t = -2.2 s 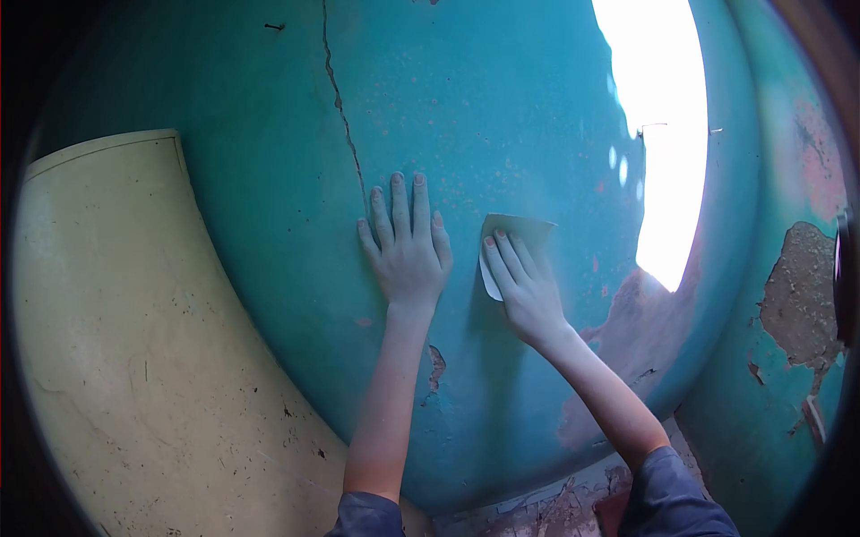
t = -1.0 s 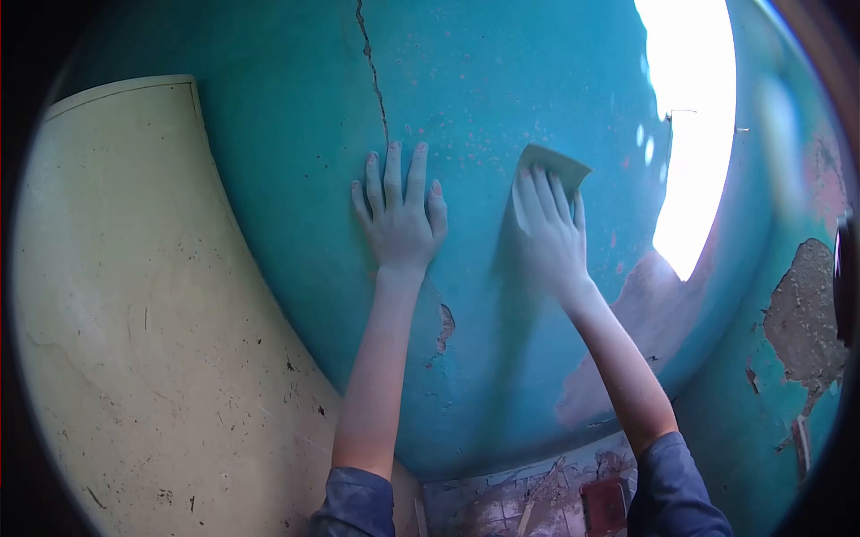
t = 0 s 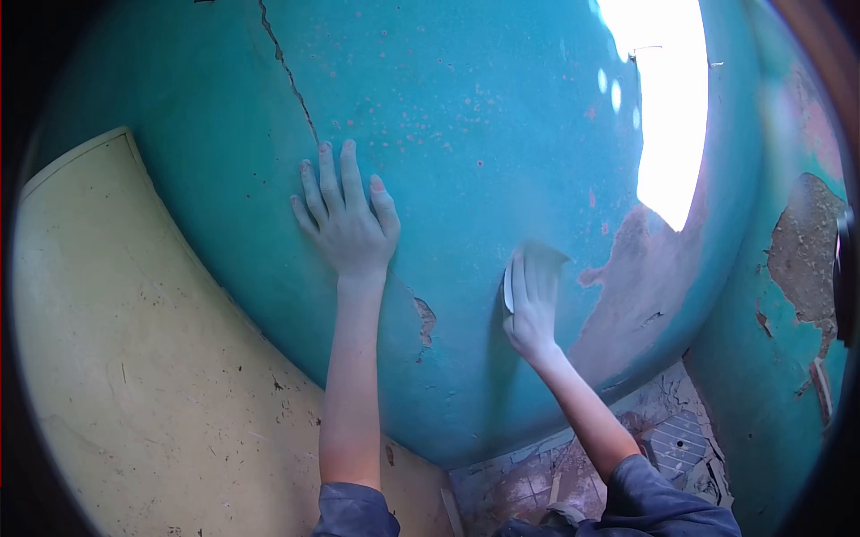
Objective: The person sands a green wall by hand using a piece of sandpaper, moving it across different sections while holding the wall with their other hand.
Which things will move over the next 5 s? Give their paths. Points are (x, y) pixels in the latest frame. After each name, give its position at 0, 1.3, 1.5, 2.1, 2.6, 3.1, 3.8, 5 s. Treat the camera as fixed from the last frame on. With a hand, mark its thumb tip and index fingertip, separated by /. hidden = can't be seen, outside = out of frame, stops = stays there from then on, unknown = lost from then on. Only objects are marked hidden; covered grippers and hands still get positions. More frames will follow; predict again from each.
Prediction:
sheet of sandpaper: (535, 274) (567, 175) (578, 176) (620, 109) (591, 90) (533, 30) (523, 65) (479, 99)
left hand: (371, 182)/(346, 144) (489, 209)/(454, 174) (495, 206)/(468, 173) (504, 202)/(481, 168) (495, 164)/(469, 124) (450, 105)/(434, 59) unknown
right hand: (518, 307)/(515, 258) (560, 218)/(548, 166) (573, 217)/(557, 162) (619, 156)/(602, 97) (588, 140)/(572, 83) (527, 74)/(507, 17) (517, 107)/(496, 55) (477, 139)/(449, 93)

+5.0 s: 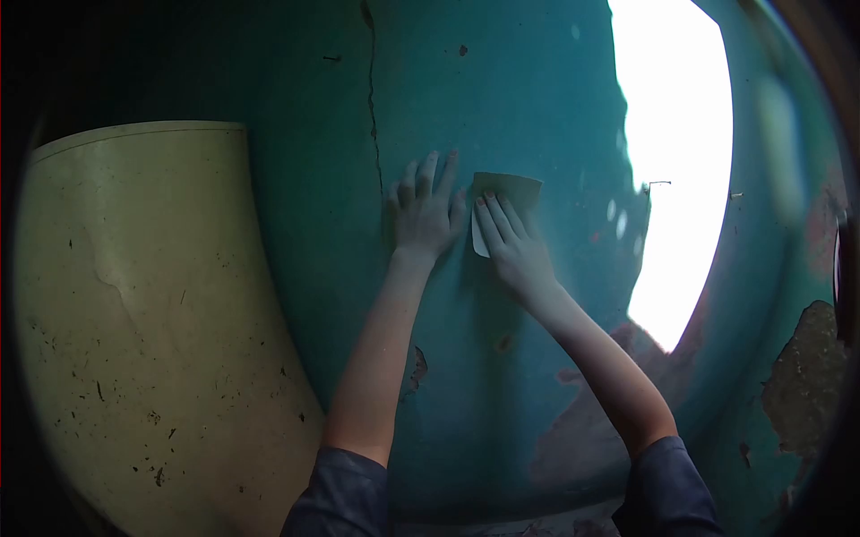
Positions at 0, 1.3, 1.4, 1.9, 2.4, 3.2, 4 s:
sheet of sandpaper: (504, 211) (498, 186) (484, 140) (447, 149) (429, 157) (478, 293) (517, 309)
left hand: (459, 194)/(451, 154) (433, 204)/(427, 165) (415, 197)/(409, 160) (393, 200)/(369, 165) (384, 206)/(369, 172) (409, 250)/(405, 217) (407, 284)/(404, 254)
right hand: (495, 241)/(483, 201) (492, 219)/(477, 179) (476, 179)/(461, 136) (442, 185)/(426, 140) (423, 196)/(407, 149) (479, 317)/(466, 275) (495, 340)/(498, 293)

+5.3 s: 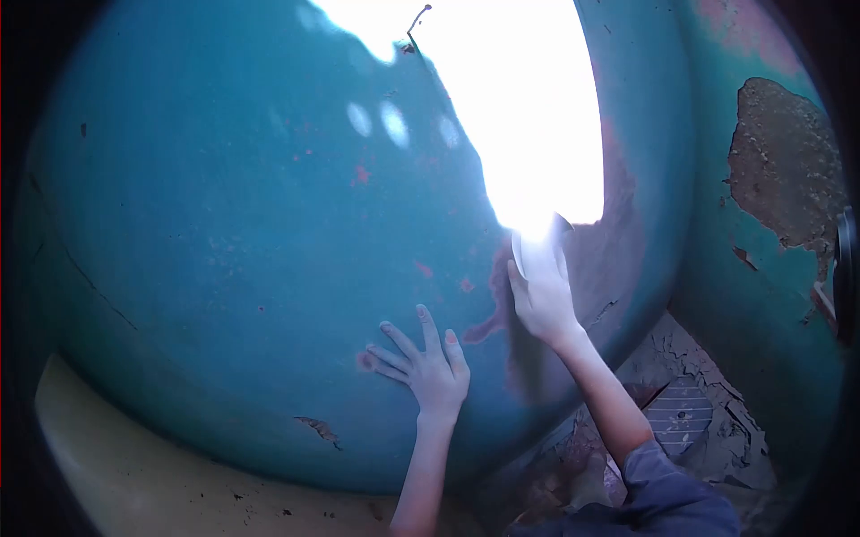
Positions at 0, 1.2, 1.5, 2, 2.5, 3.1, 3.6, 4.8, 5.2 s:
sheet of sandpaper: (540, 244) (534, 253) (536, 247) (527, 250) (527, 263) (462, 313) (413, 310) (384, 385) (437, 371)
left hand: (450, 338)/(415, 310) (507, 300)/(481, 274) (497, 311)/(473, 282) (470, 350)/(446, 320) (477, 353)/(452, 321) (473, 348)/(436, 317) (505, 291)/(409, 300) (408, 361)/(369, 375) (463, 354)/(425, 362)
right hand: (512, 274)/(522, 229) (511, 295)/(509, 250) (518, 287)/(509, 243) (505, 286)/(504, 243) (506, 299)/(503, 256) (472, 344)/(446, 329) (488, 274)/(458, 273) (477, 293)/(454, 287) (478, 299)/(458, 296)

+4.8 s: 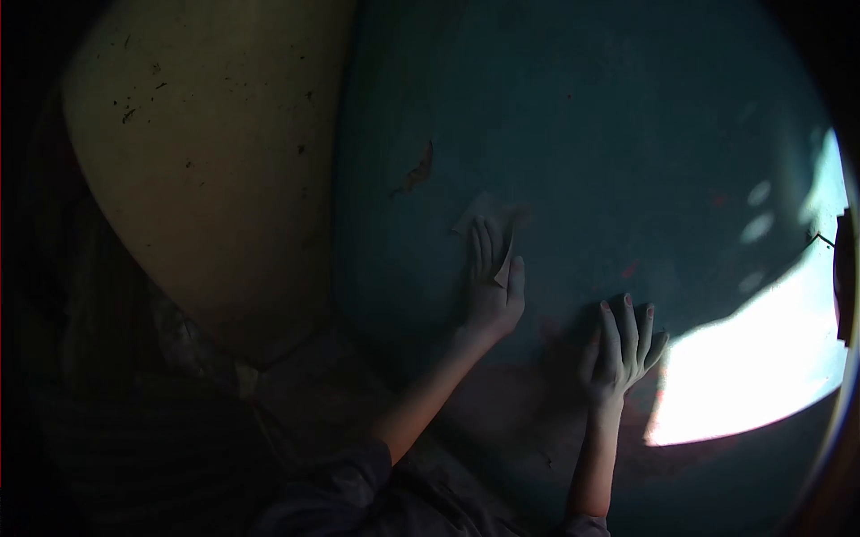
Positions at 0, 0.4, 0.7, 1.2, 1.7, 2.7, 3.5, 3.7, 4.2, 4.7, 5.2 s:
sheet of sandpaper: (489, 239) (507, 294) (504, 290) (521, 321) (533, 342) (542, 342) (532, 227) (573, 188) (645, 148) (595, 186) (548, 246)
left hand: (520, 262)/(497, 221) (529, 320)/(516, 280) (532, 320)/(510, 281) (541, 351)/(528, 312) (555, 373)/(541, 335) (564, 373)/(554, 332) (550, 272)/(536, 211) (564, 247)/(585, 168) (585, 211)/(651, 168) (515, 178)/(561, 149) (488, 227)/(519, 198)
right hand: (603, 329)/(609, 305) (594, 331)/(598, 310) (595, 334)/(599, 312) (596, 332)/(601, 310) (598, 336)/(607, 310) (602, 341)/(603, 320) (596, 336)/(599, 316) (583, 318)/(601, 287) (573, 214)/(617, 189) (544, 220)/(587, 207) (504, 236)/(546, 229)

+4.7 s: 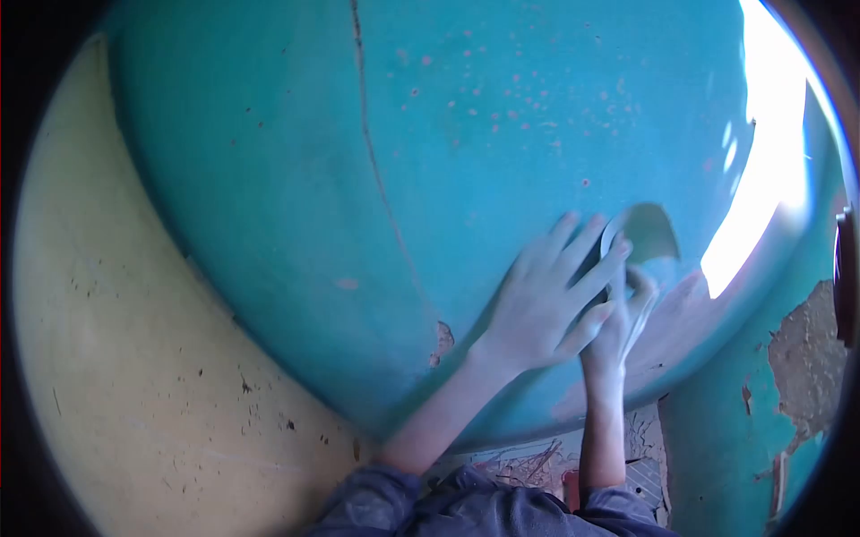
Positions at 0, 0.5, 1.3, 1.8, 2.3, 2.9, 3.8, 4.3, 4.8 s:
sheet of sandpaper: (638, 244) (604, 299) (668, 268) (659, 285) (660, 286) (664, 280) (654, 283) (639, 292) (569, 335)
left hand: (606, 310)/(617, 249) (552, 333)/(550, 287) (586, 313)/(600, 267) (549, 348)/(554, 314) (560, 352)/(549, 313) (597, 334)/(569, 304) (607, 326)/(567, 309) (590, 337)/(556, 308) (521, 346)/(494, 312)
right hand: (592, 288)/(620, 252) (561, 322)/(591, 289) (631, 278)/(665, 251) (610, 309)/(642, 276) (615, 307)/(646, 271) (641, 313)/(649, 270) (641, 327)/(642, 289) (616, 328)/(626, 287) (545, 358)/(559, 314)

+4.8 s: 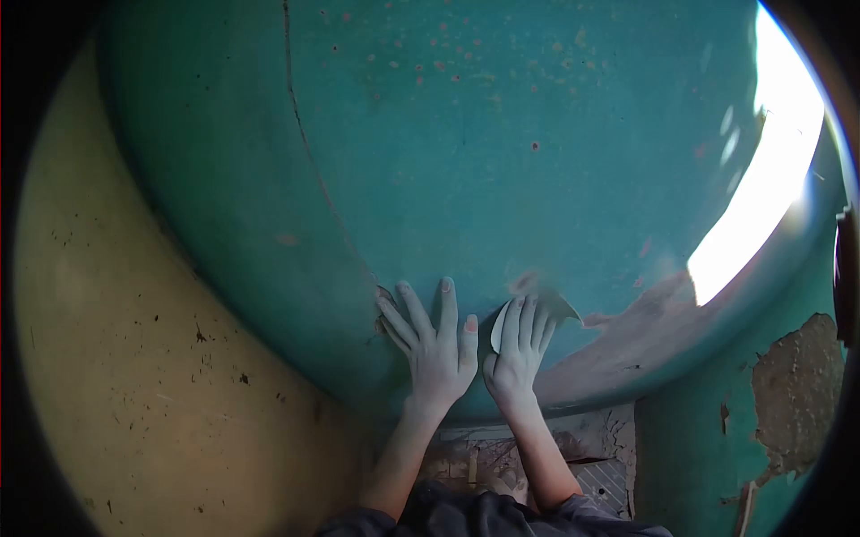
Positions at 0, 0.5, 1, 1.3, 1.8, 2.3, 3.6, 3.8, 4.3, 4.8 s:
sheet of sandpaper: (529, 320) (543, 301) (533, 310) (535, 308) (526, 313) (551, 295) (622, 314) (585, 330) (662, 324) (711, 317)
left hand: (471, 324)/(445, 284) (471, 329)/(445, 287) (472, 342)/(446, 291) (468, 313)/(445, 257) (460, 300)/(443, 256) (458, 300)/(444, 256) (454, 295)/(441, 244) (473, 294)/(438, 242) (599, 312)/(590, 262) (634, 298)/(624, 258)
right hand: (502, 341)/(520, 295) (498, 314)/(533, 277) (499, 331)/(523, 282) (499, 333)/(526, 286) (495, 334)/(519, 286) (508, 320)/(538, 268) (601, 306)/(638, 307) (539, 326)/(588, 327) unknown

